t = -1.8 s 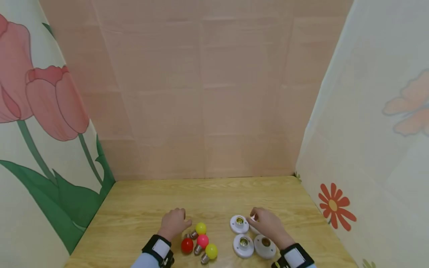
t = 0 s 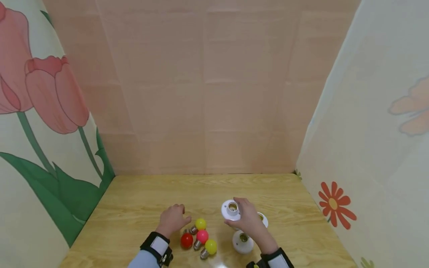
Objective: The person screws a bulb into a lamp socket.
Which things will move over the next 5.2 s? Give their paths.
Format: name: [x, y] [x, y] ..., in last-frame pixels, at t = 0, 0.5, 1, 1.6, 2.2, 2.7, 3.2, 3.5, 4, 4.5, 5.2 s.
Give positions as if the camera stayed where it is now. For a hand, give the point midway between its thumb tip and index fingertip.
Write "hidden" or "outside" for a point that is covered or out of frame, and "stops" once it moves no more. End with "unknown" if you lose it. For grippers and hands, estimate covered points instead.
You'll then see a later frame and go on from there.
white lamp socket: [231, 209] [223, 226] stops
red light bulb: [186, 240] [186, 240] [187, 238] [187, 236] [202, 193] [220, 210] stops
left hand: [198, 216] [198, 219] [199, 224] [197, 236] [215, 193] [233, 209] [232, 213] [234, 212] [234, 207] [233, 210] [233, 212]
right hand: [240, 210] [232, 226] [231, 224] [230, 226] [229, 225] [228, 224] [227, 222] stops

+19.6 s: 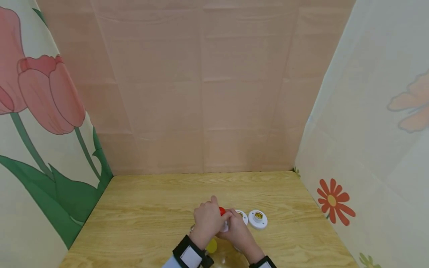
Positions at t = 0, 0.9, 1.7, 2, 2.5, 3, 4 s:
left hand: [233, 208] [237, 213] [236, 215] stops

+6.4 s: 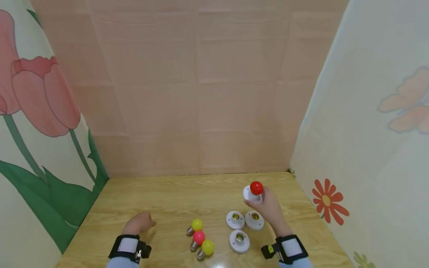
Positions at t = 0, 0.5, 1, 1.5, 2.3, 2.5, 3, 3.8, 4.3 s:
white lamp socket: [253, 194] [280, 195] [275, 208] stops
red light bulb: [256, 188] [284, 191] [277, 203] stops
white lamp socket: [239, 240] [239, 240] [239, 240] [239, 240] [239, 240] [239, 240] [239, 240] [239, 239] [226, 214]
left hand: [163, 225] [164, 226] [164, 225] [166, 226] [171, 225] [173, 225] [175, 225] stops
right hand: [262, 195] [291, 195] [285, 210] [296, 192] [259, 225] [261, 241] [252, 225] [248, 238] [232, 215]

